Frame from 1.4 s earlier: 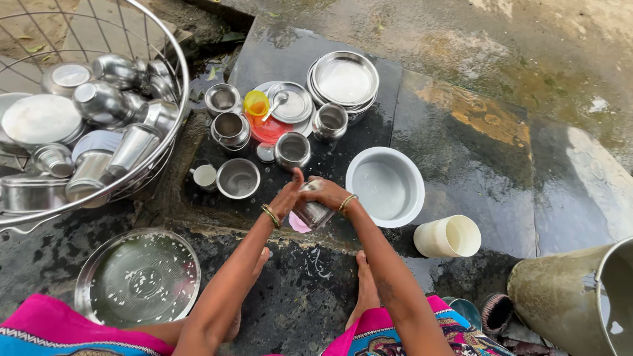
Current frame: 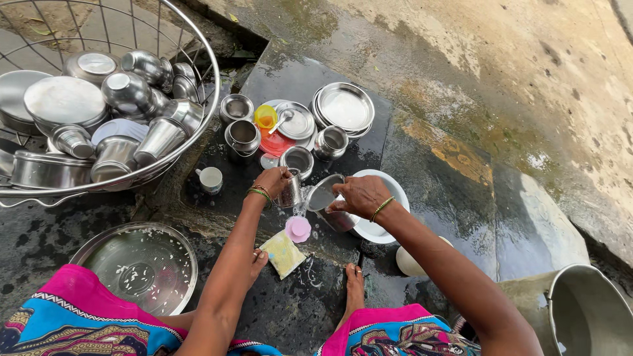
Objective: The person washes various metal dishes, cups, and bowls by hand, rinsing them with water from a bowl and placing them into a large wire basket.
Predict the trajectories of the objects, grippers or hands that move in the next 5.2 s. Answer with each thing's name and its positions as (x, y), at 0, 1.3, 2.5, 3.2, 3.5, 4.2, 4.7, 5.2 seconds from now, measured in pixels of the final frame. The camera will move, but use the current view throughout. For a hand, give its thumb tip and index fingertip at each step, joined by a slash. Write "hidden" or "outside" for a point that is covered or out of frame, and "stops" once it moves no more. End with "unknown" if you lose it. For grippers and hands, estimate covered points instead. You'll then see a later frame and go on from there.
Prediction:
small steel tumbler: (288, 190) (320, 207) (300, 211) hidden hidden (306, 203) (309, 192) (287, 189)
wide steel canister: (331, 203) (355, 195) (345, 231) (306, 201) (304, 200) (302, 211) (299, 221) (309, 220)
left hand: (289, 182)/(288, 178) (318, 193)/(314, 193) (288, 195)/(290, 191) (293, 199)/(285, 206) (292, 196)/(289, 202) (294, 201)/(294, 200) (299, 208)/(306, 205) (306, 202)/(307, 198)
right hand: (328, 214)/(338, 198) (342, 205)/(360, 187) (342, 210)/(356, 218) (373, 189)/(364, 188) (369, 197)/(364, 197) (321, 175)/(312, 172) (363, 196)/(358, 197) (321, 182)/(311, 181)

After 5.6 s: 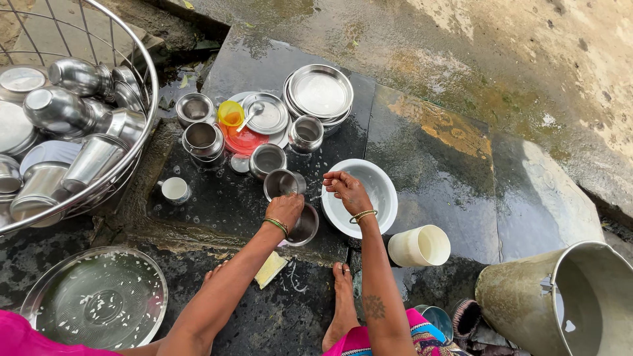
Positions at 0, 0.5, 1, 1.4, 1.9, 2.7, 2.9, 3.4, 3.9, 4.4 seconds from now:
small steel tumbler: (285, 185) (326, 185) (376, 173) (395, 179) (382, 192) (442, 184) (467, 182) (453, 175) (442, 172) (431, 169)
wide steel canister: (300, 223) (301, 216) (315, 202) (340, 191) (337, 173) (363, 175) (368, 195) (361, 186) stops
left hand: (296, 206)/(296, 207) (297, 196)/(300, 194) (316, 196)/(321, 192) (329, 181)/(329, 177) (322, 175)/(318, 163) (350, 174)/(349, 162) (355, 193)/(357, 179) (347, 186)/(350, 168) (345, 174)/(350, 160) (347, 175)/(350, 163)
right hand: (333, 181)/(324, 179) (343, 192)/(337, 189) (351, 197)/(343, 195) (386, 195)/(380, 195) (359, 192)/(360, 202) (385, 218)/(389, 218) (387, 213)/(388, 213) (396, 184)/(398, 191) (347, 188)/(341, 182) (357, 213)/(352, 200)

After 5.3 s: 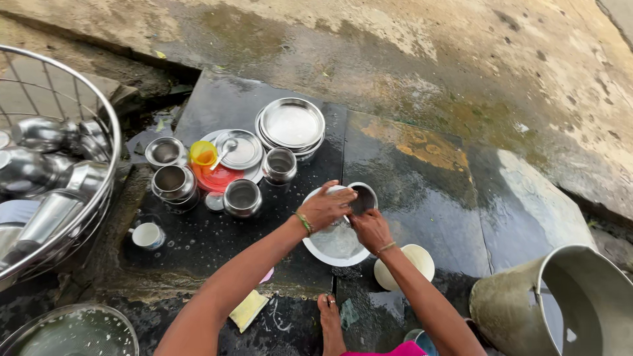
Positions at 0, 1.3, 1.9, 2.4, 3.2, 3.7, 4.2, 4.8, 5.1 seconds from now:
wide steel canister: (359, 200) (330, 214) (334, 212) (328, 211) (333, 205) (319, 206) (338, 204) (330, 213) (326, 216)
left hand: (338, 212)/(348, 206) (319, 193)/(325, 201) (318, 191)/(327, 195) (316, 193)/(327, 204) (312, 190)/(319, 191) (297, 194)/(316, 200) (330, 212)/(323, 195) (329, 209)/(336, 202) (330, 206)/(320, 198)
right hand: (353, 226)/(353, 223) (341, 229)/(334, 217) (334, 236)/(329, 222) (340, 208)/(328, 198) (368, 195)/(361, 190) (364, 190)/(355, 188) (340, 195)/(341, 202) (349, 201)/(344, 207) (344, 213)/(338, 206)

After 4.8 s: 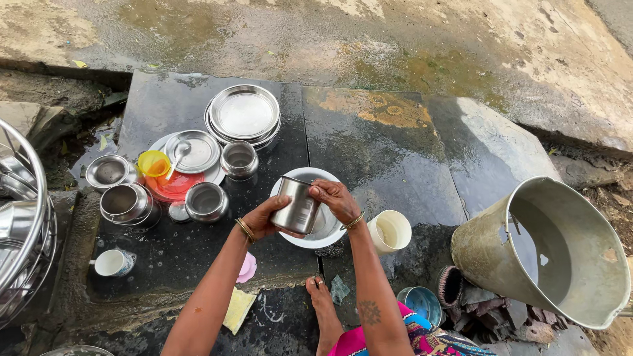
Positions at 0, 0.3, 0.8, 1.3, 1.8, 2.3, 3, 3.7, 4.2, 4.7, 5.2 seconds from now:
small steel tumbler: (314, 226) (314, 226) (313, 221) (333, 216) (345, 213) (351, 222) (348, 202) (309, 194) (300, 195) (301, 189) (289, 181)
wide steel canister: (295, 206) (292, 208) (278, 198) (287, 194) (300, 208) (319, 206) (312, 204) (242, 181) (267, 175) (270, 173) (253, 185)
left hand: (291, 203)/(300, 192) (292, 198)/(284, 191) (267, 187)/(275, 189) (267, 185)/(282, 185) (289, 195)/(294, 196) (316, 226)/(312, 212) (285, 188)/(294, 215) (263, 191)/(264, 185) (277, 178)/(280, 174) (279, 170)/(286, 167) (270, 172)/(280, 170)
right hand: (311, 189)/(308, 196) (311, 201)/(304, 195) (301, 212)/(308, 209) (329, 224)/(334, 217) (341, 222)/(349, 215) (328, 208)/(342, 204) (336, 184)/(342, 184) (297, 207)/(302, 204) (307, 201)/(301, 193) (294, 202)/(287, 205) (311, 179)/(301, 179)

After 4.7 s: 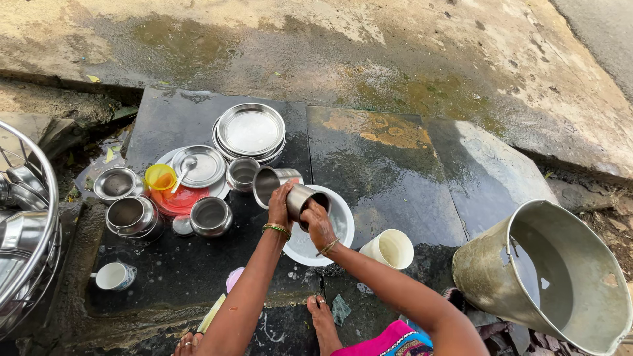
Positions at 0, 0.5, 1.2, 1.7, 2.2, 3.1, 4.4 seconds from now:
small steel tumbler: (306, 203) (293, 195) (303, 199) (312, 222) (305, 220) (344, 231) (365, 195)
wide steel canister: (275, 186) (258, 197) (250, 189) (266, 175) (259, 181) (312, 222) (322, 227)
left hand: (284, 183)/(291, 181) (275, 186)/(285, 184) (286, 184)/(271, 186) (281, 189)/(277, 187) (266, 193)/(266, 192) (319, 202)/(313, 202) (310, 199)/(315, 207)
right hand: (298, 216)/(291, 218) (316, 193)/(306, 193) (318, 169)/(307, 169) (309, 220)/(310, 221) (299, 230)/(305, 225) (328, 225)/(335, 217) (362, 170)/(364, 180)

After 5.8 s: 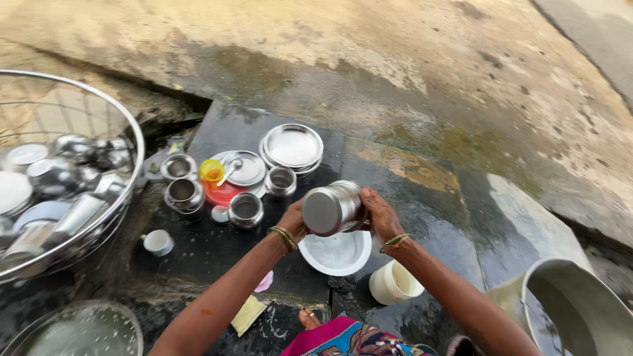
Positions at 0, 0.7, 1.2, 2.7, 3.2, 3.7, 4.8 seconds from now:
wide steel canister: (328, 209) (333, 203) (257, 216) (0, 94) (40, 98) (39, 115) outside
left hand: (316, 210)/(320, 201) (335, 237)/(316, 180) (262, 256)/(257, 190) (47, 115)/outside (76, 121)/(14, 96) (59, 126)/(2, 113) (211, 264)/(210, 252)
right hand: (366, 189)/(355, 198) (325, 199)/(315, 202) (304, 213)/(299, 210) unknown

